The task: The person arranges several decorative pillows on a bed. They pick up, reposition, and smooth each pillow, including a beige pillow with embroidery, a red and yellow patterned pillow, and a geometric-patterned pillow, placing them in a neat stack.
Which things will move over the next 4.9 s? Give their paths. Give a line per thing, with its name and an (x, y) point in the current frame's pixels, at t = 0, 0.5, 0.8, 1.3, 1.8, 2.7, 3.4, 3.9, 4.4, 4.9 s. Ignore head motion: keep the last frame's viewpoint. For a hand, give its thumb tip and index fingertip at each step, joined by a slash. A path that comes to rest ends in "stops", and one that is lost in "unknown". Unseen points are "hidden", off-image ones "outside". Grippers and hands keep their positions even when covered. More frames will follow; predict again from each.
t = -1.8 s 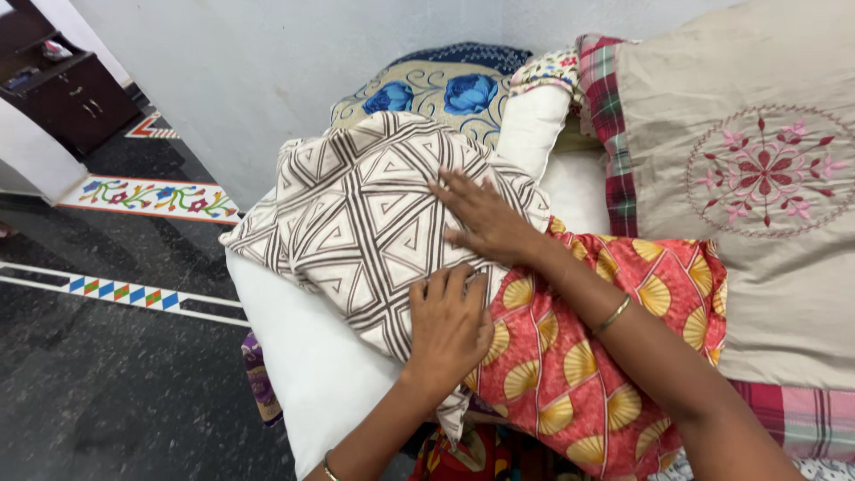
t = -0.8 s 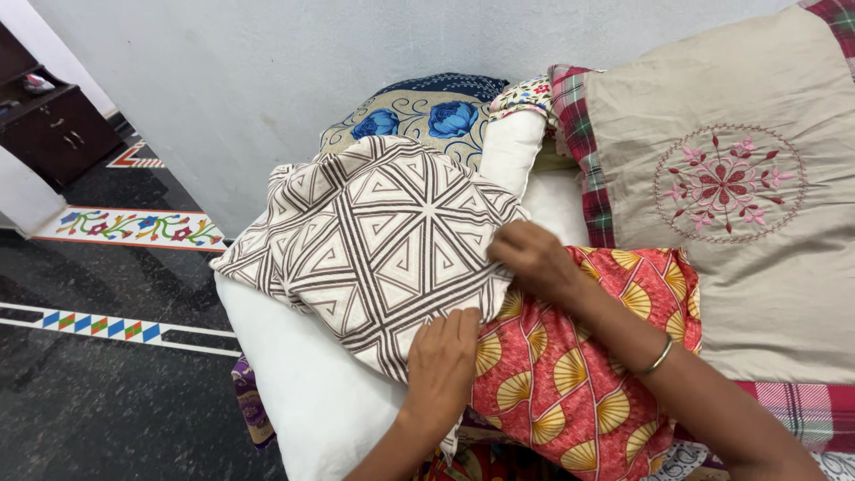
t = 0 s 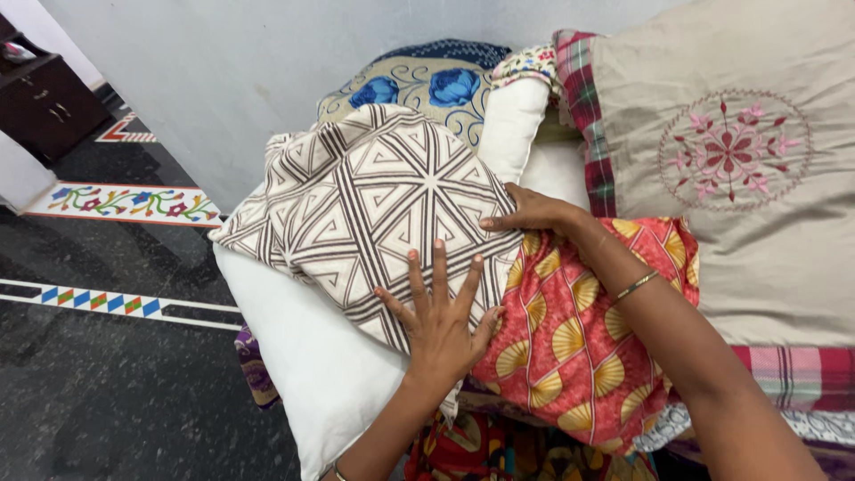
white and brown geometric pillowcase: (377, 224) (372, 182) (344, 92) (374, 238) (381, 248) (434, 282) (436, 272) (431, 288) stops
red and yellow patterned pillow: (581, 327) (584, 282) (638, 143) (588, 287) (640, 359) (640, 359) (640, 359) (640, 359) (640, 359) (645, 372)
left hand: (500, 312)/(478, 260) (518, 302)/(431, 241) (516, 222)/(446, 172) (474, 304)/(411, 241) (481, 338)/(501, 303) (533, 366)/(523, 317) (306, 182)/(258, 178) (467, 239)/(445, 195) (474, 250)/(454, 205) (424, 228)/(425, 166)
right hand: (485, 227)/(500, 190) (482, 169)/(482, 137) (437, 99)/(424, 74) (462, 329)/(430, 307) (565, 320)/(562, 311) (611, 187)/(610, 184) (587, 211)/(594, 197) (492, 260)/(494, 215) (536, 234)/(551, 182) (532, 264)/(556, 204)

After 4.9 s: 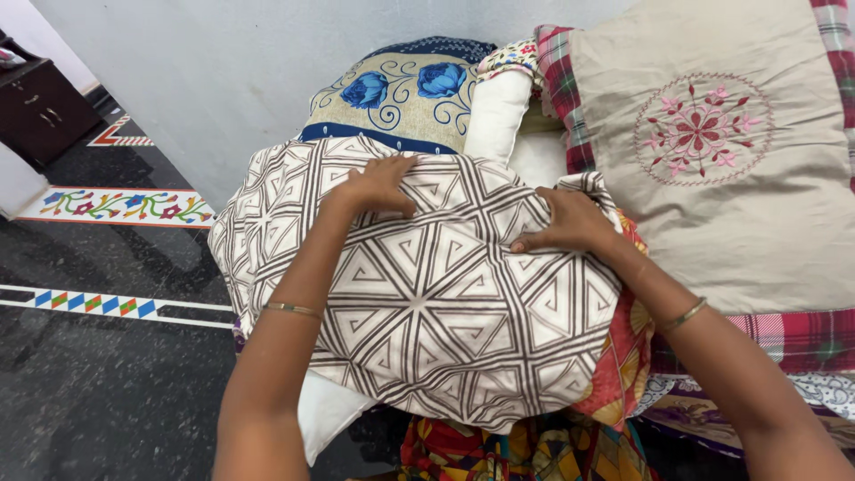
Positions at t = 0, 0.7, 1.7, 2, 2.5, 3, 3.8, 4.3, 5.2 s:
white and brown geometric pillowcase: (421, 278) (421, 287) (366, 251) (366, 253) (356, 255) (356, 260) (388, 272) (403, 272) (395, 262)
red and yellow patterned pillow: (621, 350) (637, 354) (538, 249) (530, 237) (531, 243) (529, 254) (570, 293) stops
left hand: (412, 220)/(413, 160) (372, 216)/(372, 162) (306, 321)/(306, 330) (328, 314)/(330, 311) (209, 246)/(195, 222) (231, 237)/(219, 239) (393, 309)/(372, 272) (450, 308)/(445, 304) (488, 353)/(482, 277)
right hand: (517, 254)/(540, 196) (518, 285)/(553, 244) (503, 339)/(505, 329) (488, 291)/(511, 287) (449, 255)/(476, 260) (428, 246)/(454, 254) (533, 254)/(542, 269) (538, 230)/(552, 236) (524, 173)/(534, 184)

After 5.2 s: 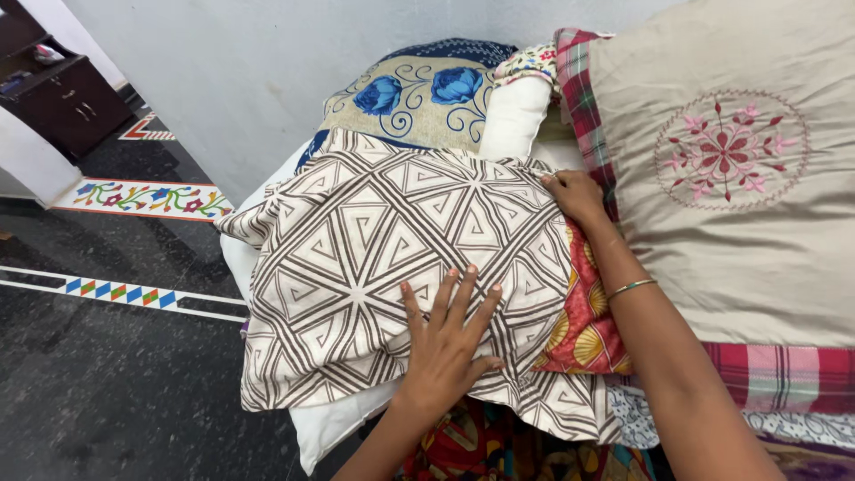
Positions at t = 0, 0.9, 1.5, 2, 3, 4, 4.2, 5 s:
white and brown geometric pillowcase: (407, 267) (409, 275) (406, 274) (430, 239) (413, 214) (403, 196) (397, 206) (395, 216)
red and yellow patterned pillow: (584, 314) (570, 319) (565, 339) (535, 333) (536, 332) (564, 293) (551, 305) (560, 283)
left hand: (500, 367)/(496, 288) (284, 238)/(264, 239) (248, 151)/(223, 142) (469, 75)/(449, 23) (443, 334)/(444, 316) (490, 327)/(486, 318) (465, 337)/(468, 322) (507, 338)/(505, 328)
right hand: (544, 176)/(554, 188) (541, 186)/(549, 197) (546, 190)/(553, 202) (607, 216)/(596, 219) (524, 380)/(537, 329) (471, 305)/(481, 284) (476, 352)/(488, 313) (490, 296)/(500, 267)

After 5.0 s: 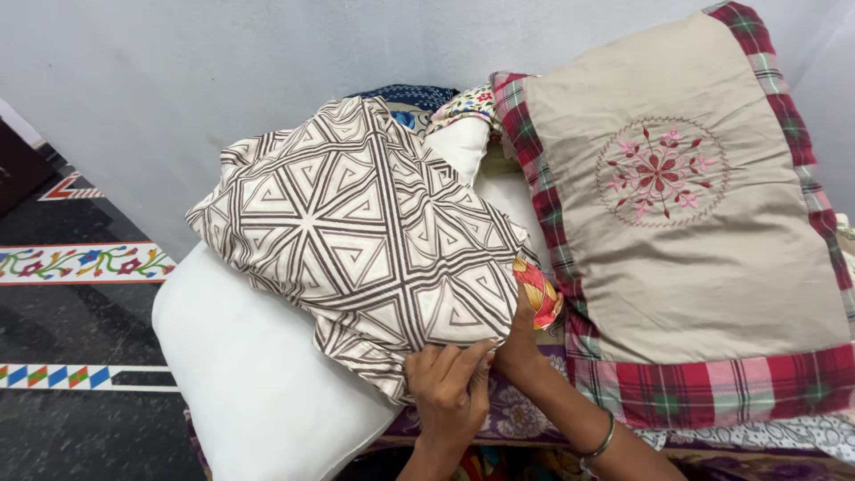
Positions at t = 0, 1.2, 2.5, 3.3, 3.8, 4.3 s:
red and yellow patterned pillow: (537, 294) (512, 347) (421, 374) (505, 301) (487, 300) (484, 298)
left hand: (489, 357)/(485, 346) (506, 319)/(508, 284) (549, 254)/(546, 252) (434, 312)/(434, 300) (419, 299)/(411, 284) (418, 304)/(411, 287)
right hand: (469, 315)/(476, 285) (509, 312)/(523, 269) (503, 276)/(527, 247) (555, 272)/(569, 259) (439, 393)/(428, 368) (442, 423)/(434, 376)

